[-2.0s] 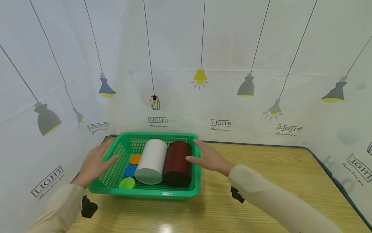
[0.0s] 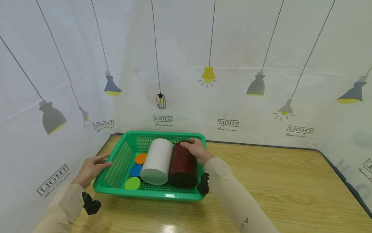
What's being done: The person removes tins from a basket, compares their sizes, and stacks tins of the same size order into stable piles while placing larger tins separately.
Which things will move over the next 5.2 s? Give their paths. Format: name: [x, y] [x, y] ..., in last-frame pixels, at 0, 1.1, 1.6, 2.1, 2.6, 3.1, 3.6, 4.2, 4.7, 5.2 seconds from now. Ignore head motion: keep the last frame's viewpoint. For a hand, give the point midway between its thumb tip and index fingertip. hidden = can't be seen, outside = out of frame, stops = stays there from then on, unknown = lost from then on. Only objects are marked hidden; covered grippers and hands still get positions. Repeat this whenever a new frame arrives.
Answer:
right hand: [186, 139] [185, 144] [185, 145] [184, 148] [185, 148] [182, 150] stops

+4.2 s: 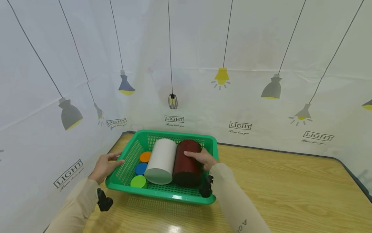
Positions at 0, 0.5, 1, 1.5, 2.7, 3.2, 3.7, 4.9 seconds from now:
large dark red tin: [188, 163] [188, 164] [188, 164] [188, 157] [252, 153] [279, 163] [294, 166] [294, 166]
right hand: [192, 150] [189, 152] [191, 151] [191, 144] [260, 140] [285, 151] [300, 155] [295, 161]

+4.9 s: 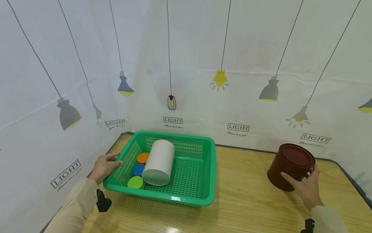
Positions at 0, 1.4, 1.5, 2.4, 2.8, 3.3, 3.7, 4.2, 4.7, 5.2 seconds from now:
large white tin: [159, 162] [159, 162] [159, 162] [159, 162] [159, 162] [159, 162] [159, 162] [164, 163] [168, 163] [172, 163]
right hand: [292, 162] [242, 134] [236, 130] [181, 124] [177, 131] [168, 146] [167, 149] [173, 149] [177, 149] [179, 147]

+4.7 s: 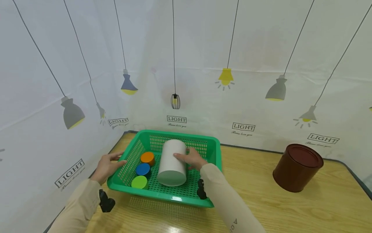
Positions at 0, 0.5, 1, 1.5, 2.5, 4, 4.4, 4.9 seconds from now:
large white tin: [172, 162] [175, 163] [183, 164] [184, 165] [187, 147] [307, 201] [311, 206] [316, 204]
right hand: [181, 149] [183, 146] [183, 152] [184, 155] [191, 136] [317, 188] [317, 194] [312, 192]

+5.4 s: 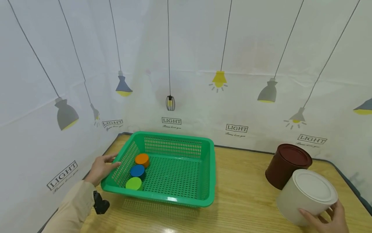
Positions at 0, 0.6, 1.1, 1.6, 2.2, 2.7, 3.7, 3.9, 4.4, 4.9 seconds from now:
right hand: [302, 190] [307, 190] [333, 180] [315, 159] [260, 144] [201, 138] [152, 149] [149, 153] [138, 172] [136, 179]

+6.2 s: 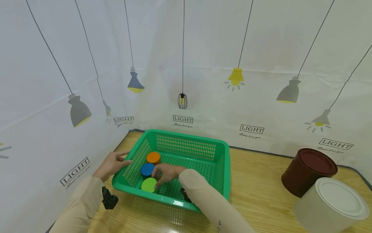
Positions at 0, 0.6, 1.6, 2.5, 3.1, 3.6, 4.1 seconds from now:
small lime green tin: [149, 185] [153, 186] [160, 171] [207, 159] [253, 162] [257, 184] [254, 193]
right hand: [156, 180] [156, 183] [163, 169] [207, 156] [250, 158] [255, 178] [252, 187]

